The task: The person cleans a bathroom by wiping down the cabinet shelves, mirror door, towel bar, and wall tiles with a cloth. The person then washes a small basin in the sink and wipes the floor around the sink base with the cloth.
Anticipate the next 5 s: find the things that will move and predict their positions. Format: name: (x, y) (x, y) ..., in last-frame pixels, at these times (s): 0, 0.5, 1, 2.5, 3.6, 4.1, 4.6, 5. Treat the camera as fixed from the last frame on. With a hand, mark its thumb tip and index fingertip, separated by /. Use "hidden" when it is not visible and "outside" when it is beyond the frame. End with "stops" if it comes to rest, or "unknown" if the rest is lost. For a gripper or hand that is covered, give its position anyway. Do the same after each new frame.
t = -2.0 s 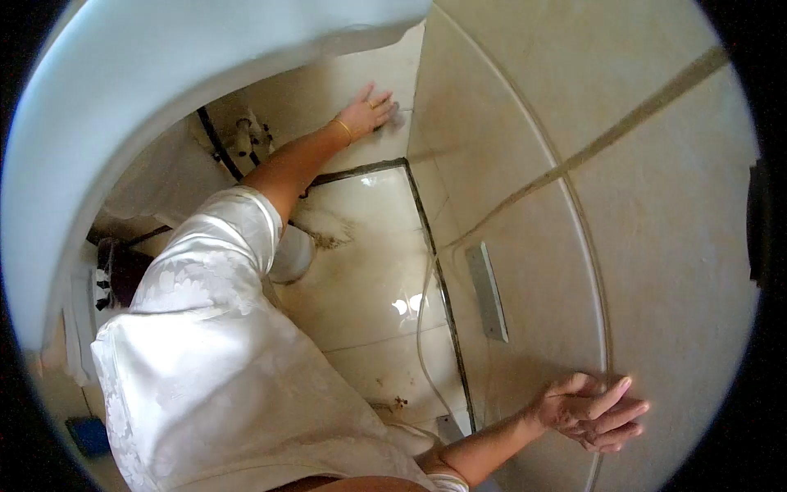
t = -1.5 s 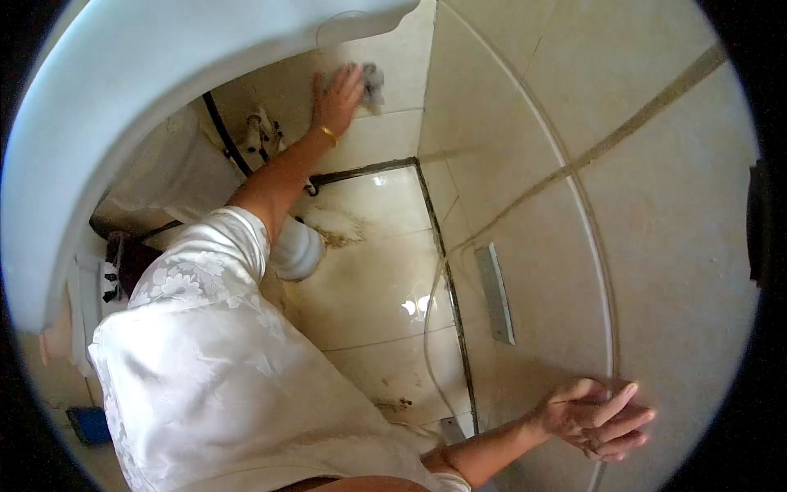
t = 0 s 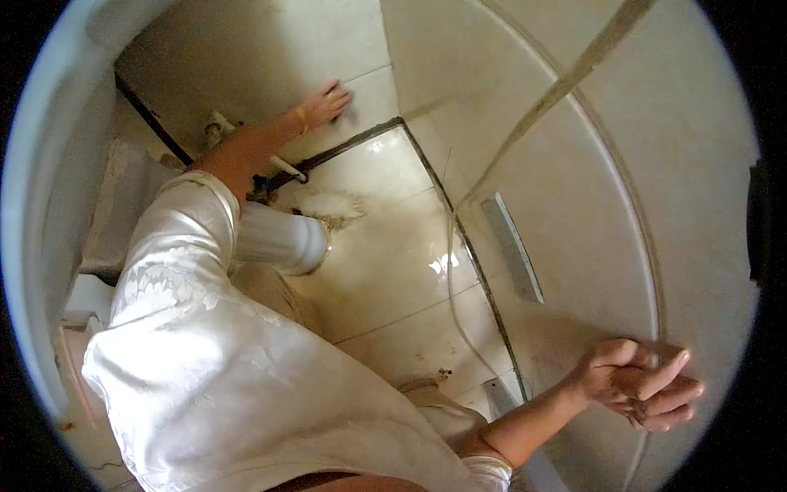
gray cleaning cloth: (343, 111) (359, 121) (393, 200) hidden (395, 249) (444, 157) (423, 150) (423, 157)
left hand: (329, 117)/(344, 105) (351, 132)/(360, 122) (386, 199)/(391, 197) (206, 443)/(147, 394) (171, 277)/(140, 248) (193, 235)/(167, 223) (192, 240)/(180, 232) (187, 245)/(172, 235)
right hand: (649, 348)/(689, 349) (640, 346)/(681, 346) (402, 269)/(441, 224) (386, 419)/(394, 410) (385, 234)/(399, 214) (428, 186)/(430, 168) (406, 159)/(409, 152) (401, 161)/(404, 160)

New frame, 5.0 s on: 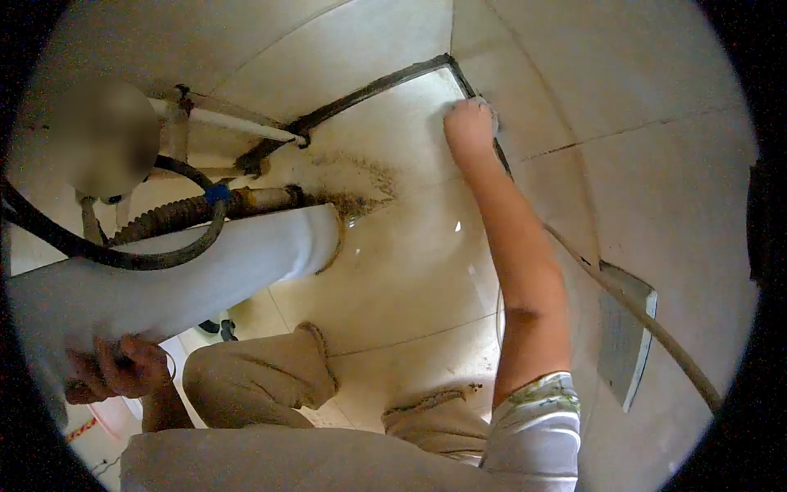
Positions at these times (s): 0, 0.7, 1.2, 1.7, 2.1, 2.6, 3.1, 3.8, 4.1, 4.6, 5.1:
gray cleaning cloth: (487, 118) (461, 108) (442, 93) (403, 120) (409, 184) (443, 175) (435, 199) (228, 281) (295, 243) (288, 254) (296, 307)
left hand: (119, 341)/(95, 331) (128, 350)/(110, 343) (135, 344)/(119, 337) (132, 349)/(117, 341) (129, 342)/(115, 335) (134, 333)/(123, 327) (132, 358)/(123, 352) (125, 345)/(104, 339) (130, 339)/(113, 320) (122, 336)/(105, 318) (124, 334)/(112, 319)
right hand: (454, 120)/(457, 119) (459, 146)/(462, 134) (411, 97)/(418, 90) (414, 129)/(412, 118) (403, 226)/(404, 204) (428, 217)/(442, 194) (428, 203)/(438, 209) (227, 293)/(220, 263) (289, 227)/(294, 210) (279, 272)/(277, 236) (289, 300)/(286, 278)

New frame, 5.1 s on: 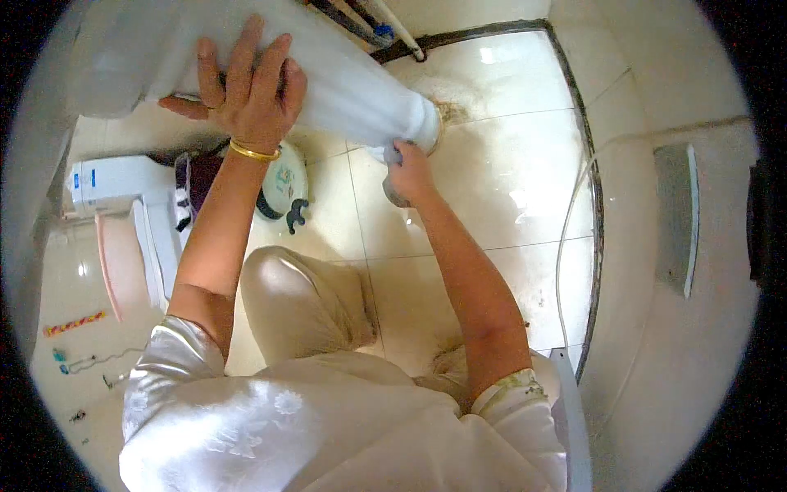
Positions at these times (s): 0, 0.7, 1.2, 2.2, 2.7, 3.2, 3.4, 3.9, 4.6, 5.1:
gray cleaning cloth: (395, 176) (437, 224) (456, 240) stops
pale green and navy plastic basin: (282, 182) (282, 182) (278, 182) (267, 191) (107, 247) hidden hidden hidden hidden hidden
left hand: (289, 57)/(287, 41) (197, 212)/(176, 191) (266, 215)/(271, 226) (255, 230)/(261, 222) (125, 301)/(127, 283) unknown
right hand: (394, 162)/(396, 144) (419, 231)/(420, 226) unknown

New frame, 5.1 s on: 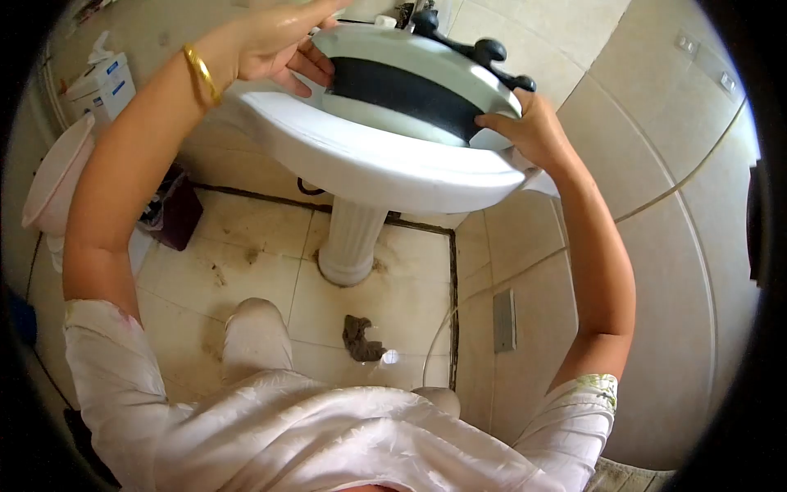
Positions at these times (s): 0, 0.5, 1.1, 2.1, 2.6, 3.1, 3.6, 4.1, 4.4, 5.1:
gray cleaning cloth: (360, 339) (360, 339) (360, 339) (360, 339) (360, 339) (365, 338) (369, 336) (428, 303) (439, 322) (447, 250)
pale green and navy plastic basin: (416, 84) (447, 86) (629, 251) (420, 317) (435, 295) (367, 309) (307, 305) (306, 299) stops
left hand: (358, 3)/(344, 45) (357, 4)/(373, 29) (579, 245)/(568, 220) (392, 304)/(391, 299) (403, 282)/(398, 268) (326, 311)/(328, 307) (268, 304)/(267, 295) (365, 262)/(372, 248) (397, 210)/(404, 198) (377, 205)/(374, 191)
right hand: (483, 118)/(487, 105) (542, 114)/(540, 96) (671, 302)/(688, 285) (451, 345)/(449, 339) (454, 323)/(454, 318) (396, 336)/(393, 329) (353, 352)/(354, 333) (417, 317)/(424, 307) (429, 321)/(440, 318) (436, 253)/(444, 248)

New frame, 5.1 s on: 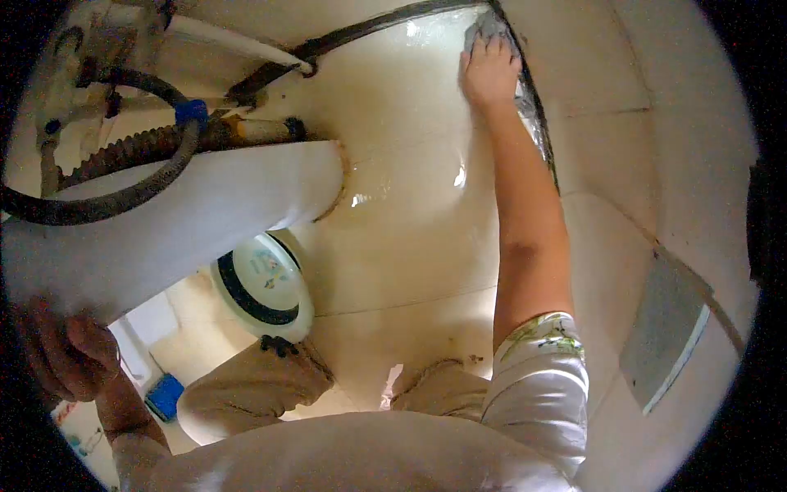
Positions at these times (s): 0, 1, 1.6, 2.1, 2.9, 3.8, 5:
gray cleaning cloth: (491, 37) (407, 134) (330, 96) (356, 87) (377, 119) (418, 13) outside
left hand: (54, 319)/(32, 293) (67, 310)/(43, 288) (66, 304)/(43, 288) (73, 302)/(47, 284) (76, 303)/(52, 284) (72, 304)/(50, 277) (74, 306)/(53, 277)
right hand: (467, 54)/(483, 36) (410, 160)/(393, 142) (330, 119)/(312, 110) (360, 112)/(353, 95) (379, 142)/(371, 127) outside outside

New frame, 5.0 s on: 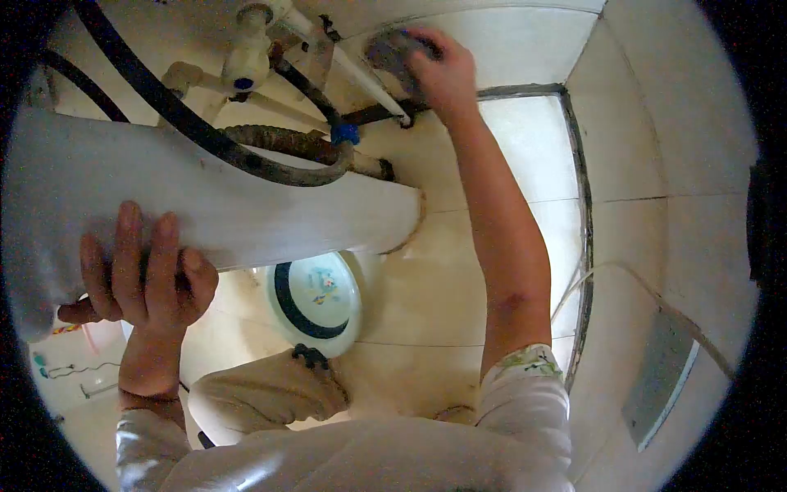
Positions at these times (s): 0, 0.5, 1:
gray cleaning cloth: (398, 59) (409, 108) (450, 162)
right hand: (410, 51)/(411, 35) (417, 96)/(412, 87) (451, 193)/(452, 181)

